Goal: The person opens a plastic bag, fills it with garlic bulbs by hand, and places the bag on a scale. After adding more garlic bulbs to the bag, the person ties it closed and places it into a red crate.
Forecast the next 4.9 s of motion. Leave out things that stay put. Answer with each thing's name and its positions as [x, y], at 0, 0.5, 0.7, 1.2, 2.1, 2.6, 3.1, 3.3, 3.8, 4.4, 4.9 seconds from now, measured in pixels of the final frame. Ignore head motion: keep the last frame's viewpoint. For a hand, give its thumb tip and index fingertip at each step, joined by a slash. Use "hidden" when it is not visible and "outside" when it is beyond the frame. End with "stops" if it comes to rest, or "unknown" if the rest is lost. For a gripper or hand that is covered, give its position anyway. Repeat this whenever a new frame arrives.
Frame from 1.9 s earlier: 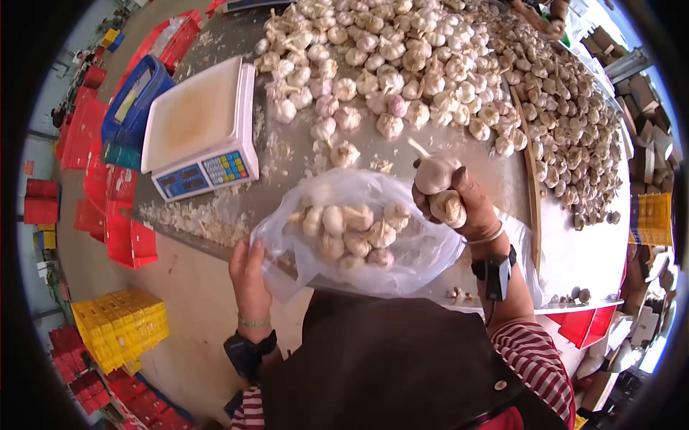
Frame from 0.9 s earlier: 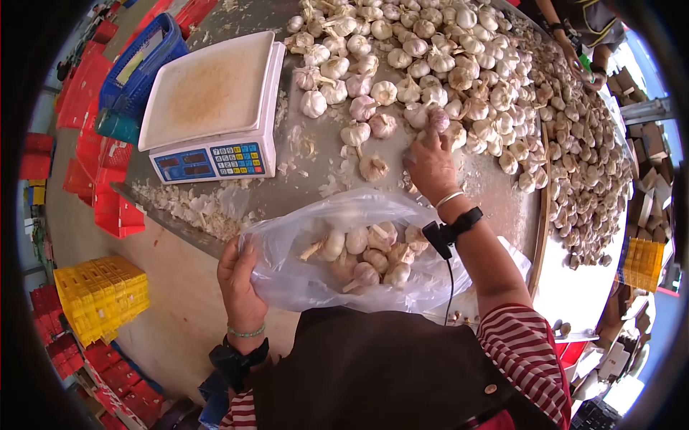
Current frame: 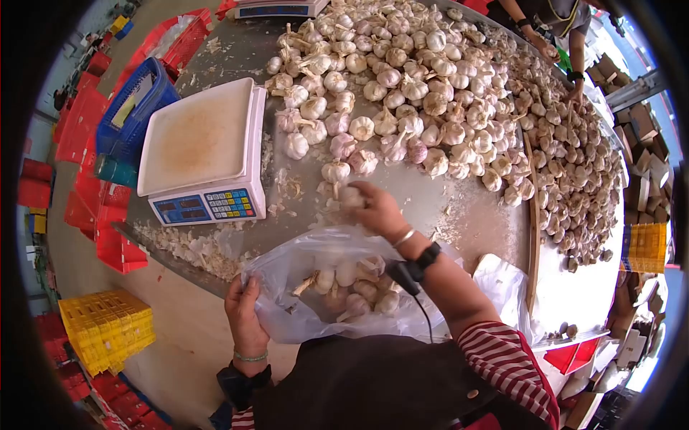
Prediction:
translucent plastic bag: [344, 288] [345, 281] [342, 282] [387, 274] [387, 274] [387, 274] [387, 274] [387, 274] [385, 280] [383, 284] [387, 287]
white garlic bulb: [351, 198] [440, 317] [417, 331] [373, 391] [357, 421] [341, 428] [363, 426] [375, 418] [506, 390] [400, 314] hidden
large garlic bulb: [380, 228] [414, 265] [394, 276] [342, 318] [330, 344] [324, 348] [340, 343] [347, 342] [518, 371] hidden hidden
garlic bulb: hidden hidden hidden hidden hidden hidden hidden hidden [506, 194] [506, 194] [498, 180]
left hand: [253, 279]/[256, 268] [264, 283]/[268, 272] [259, 290]/[259, 276] [353, 345]/[352, 306] [334, 360]/[342, 337] [324, 361]/[332, 339] [338, 359]/[352, 336] [349, 356]/[364, 336] [326, 305]/[322, 261] [277, 294]/[279, 286] [270, 310]/[274, 296]
right hand: [351, 208]/[350, 187] [451, 257]/[400, 240] [418, 257]/[376, 264] [371, 302]/[346, 325] [346, 344]/[329, 346] [335, 349]/[321, 348] [354, 347]/[335, 347] [359, 341]/[342, 340] [523, 383]/[519, 367] [354, 302]/[353, 283] [493, 190]/[493, 177]

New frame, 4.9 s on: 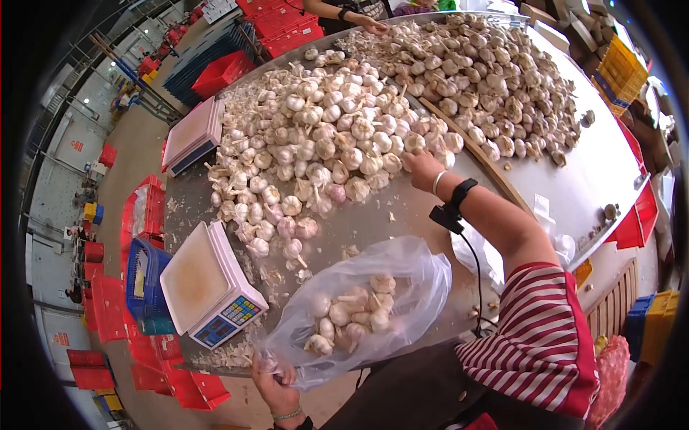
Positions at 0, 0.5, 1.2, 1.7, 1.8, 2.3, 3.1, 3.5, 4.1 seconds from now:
translucent plastic bag: [355, 310] [365, 301] [373, 296] [373, 302] [372, 301] [367, 296] [337, 315] [321, 329] [322, 338]
garlic bulb: [410, 161] [422, 171] [340, 321] [336, 328] [336, 328] hidden hidden hidden hidden
white garlic bulb with stem: [444, 158] [444, 158] [444, 158] [434, 168] [431, 172] [420, 218] [385, 331] [337, 374] hidden
white garlic bulb: hidden hidden hidden [414, 138] [414, 138] [387, 160] [353, 309] [313, 349] [323, 317]
left hand: [268, 361]/[267, 351] [278, 347]/[286, 338] [340, 323]/[336, 313] [347, 336]/[329, 325] [339, 329]/[321, 319] [307, 335]/[299, 319] [315, 353]/[294, 325] [313, 362]/[292, 333] [265, 357]/[261, 339]
right hand: [413, 172]/[406, 161] [430, 153]/[406, 162] [391, 194]/[392, 167] [440, 155]/[433, 154] [437, 151]/[424, 160] [391, 170]/[384, 157] [368, 308]/[333, 291] [321, 352]/[301, 333] [322, 330]/[320, 305]

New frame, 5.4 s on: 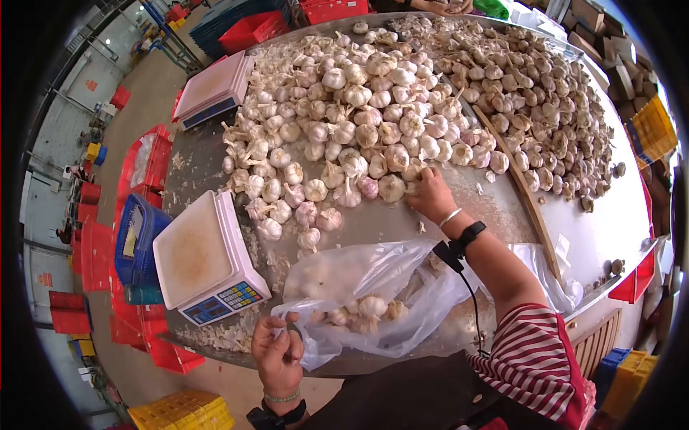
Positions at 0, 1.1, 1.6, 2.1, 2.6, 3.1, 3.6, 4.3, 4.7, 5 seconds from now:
translucent plastic bag: [371, 299] [371, 294] [376, 300] [362, 304] [362, 292] [357, 289] [330, 300] [332, 294] [332, 297] [334, 301]
pair of garlic bulbs: [415, 181] [447, 237] [423, 294] hidden hidden hidden hidden hidden hidden hidden
garlic bulb: hidden hidden hidden [441, 201] [432, 176] [410, 193] hidden hidden hidden hidden
large white garlic bulb: [391, 188] [391, 188] [391, 188] [391, 188] [391, 188] [391, 188] [391, 188] [385, 196] [381, 197] [376, 201]
left hand: [283, 335]/[279, 323] [282, 326]/[283, 313] [269, 331]/[275, 306] [236, 345]/[238, 309] [242, 337]/[247, 307] [242, 333]/[248, 299] [231, 343]/[237, 299] [240, 328]/[249, 294] [255, 332]/[267, 306] [276, 327]/[285, 295]
right hand: [415, 195]/[423, 177] [465, 206]/[425, 213] [432, 264]/[396, 279] [417, 251]/[414, 236] [429, 188]/[434, 176] [408, 212]/[403, 190] [369, 239]/[358, 218] [396, 205]/[383, 180] [389, 193]/[389, 187] [391, 202]/[391, 198]

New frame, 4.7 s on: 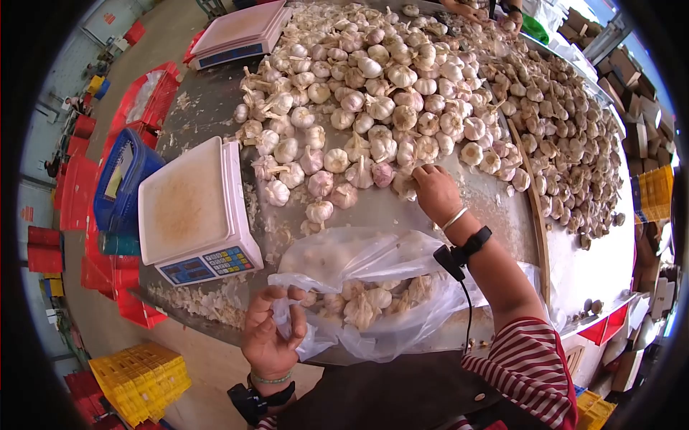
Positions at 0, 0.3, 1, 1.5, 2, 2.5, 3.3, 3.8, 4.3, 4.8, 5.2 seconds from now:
translucent plastic bag: [366, 290] [371, 295] [380, 296] [380, 296] [380, 296] [380, 296] [357, 302] [402, 277] [409, 276] [408, 280] [409, 296]
large white garlic bulb: [406, 185] [406, 188] [348, 297] [348, 294] [348, 302] [353, 322] hidden hidden hidden hidden hidden
garlic bulb: hidden hidden hidden hidden hidden hidden [489, 158] [477, 152] [476, 171] [472, 202] [415, 251]
left hand: [263, 320]/[279, 288] [293, 317]/[306, 279] [310, 290]/[347, 273] [351, 314]/[347, 274] [341, 310]/[343, 272] [329, 343]/[356, 294] [178, 341]/[177, 291] [256, 315]/[261, 285] [280, 305]/[286, 279] [277, 312]/[285, 283] [229, 374]/[239, 316]
right hand: [418, 183]/[418, 176] [425, 193]/[424, 188] [361, 334]/[356, 288] [363, 322]/[360, 309] [358, 333]/[357, 295] [364, 342]/[358, 298] [416, 306]/[401, 274] [467, 162]/[469, 153] [460, 153]/[459, 125] [456, 227]/[455, 185] [353, 298]/[348, 271]

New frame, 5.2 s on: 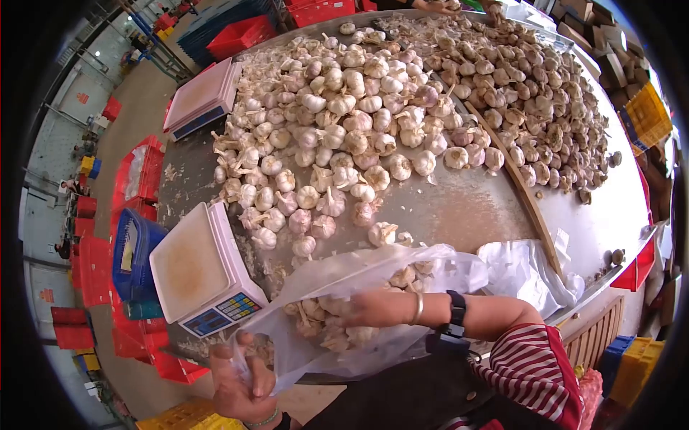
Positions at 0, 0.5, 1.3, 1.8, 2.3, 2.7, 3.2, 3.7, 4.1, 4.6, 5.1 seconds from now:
translucent plastic bag: [355, 310] [342, 311] [350, 296] [352, 294] [335, 300] [331, 317] [324, 347] [336, 386] [349, 372] [326, 335] [315, 321]
garlic bulb: [371, 266] [326, 322] [326, 322] [326, 322] hidden hidden hidden hidden hidden hidden hidden
garlic bulb: [382, 233] [375, 233] [359, 201] [359, 201] hidden hidden hidden hidden hidden hidden hidden
pair of garlic bulbs: hidden hidden hidden [396, 167] [390, 217] [373, 235] [349, 330] hidden hidden hidden hidden
left hand: [222, 387]/[226, 344] [230, 384]/[239, 343] [229, 366]/[242, 332] [237, 364]/[249, 330] [237, 363]/[251, 334] [239, 379]/[249, 346] [254, 388]/[249, 360] outside [270, 406]/[266, 384] [277, 370]/[278, 359] [277, 342]/[283, 331]
right hand: [335, 318]/[330, 295] [374, 245]/[377, 221] [406, 206]/[405, 202] [398, 187]/[391, 155] [389, 233]/[382, 206] [382, 251]/[370, 229] [374, 353]/[343, 329] [445, 320]/[409, 287] [443, 347]/[416, 328] [368, 209]/[350, 192] [353, 239]/[336, 226]

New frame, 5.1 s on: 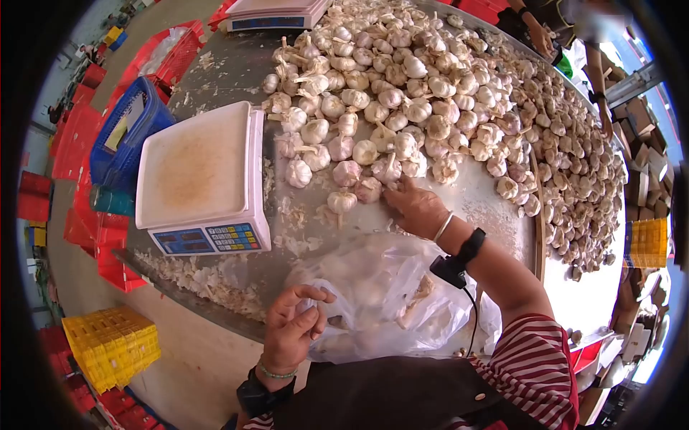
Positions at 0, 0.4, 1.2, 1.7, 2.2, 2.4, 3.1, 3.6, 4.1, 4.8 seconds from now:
translucent plastic bag: [382, 299] [386, 311] [390, 317] [376, 300] [369, 327] [355, 338] [332, 309] [337, 302] [357, 345] [447, 387]
pinkish and white garlic bulbs: [396, 196] [448, 230] hidden hidden hidden hidden hidden hidden hidden hidden
handful of garlic bulbs: hidden hidden [439, 170] [372, 183] [430, 257] [357, 307] hidden hidden hidden hidden
handful of garlic bulbs: hidden hidden hidden hidden [332, 214] [332, 214] [342, 204] [353, 171] [346, 338] hidden
left hand: [312, 310]/[319, 296] [296, 325]/[303, 305] [260, 391]/[275, 346] [289, 357]/[309, 318] [247, 359]/[264, 313] [231, 404]/[247, 352] [258, 383]/[290, 345] [263, 372]/[293, 333] [261, 393]/[262, 344] unknown
right hand: [401, 217]/[388, 196] [456, 206]/[430, 214] [435, 180]/[439, 161] [385, 180]/[374, 161] [437, 252]/[409, 219] [368, 332]/[347, 297] [346, 218]/[341, 191] [359, 191]/[347, 164] [367, 365]/[331, 330] [498, 330]/[512, 291]

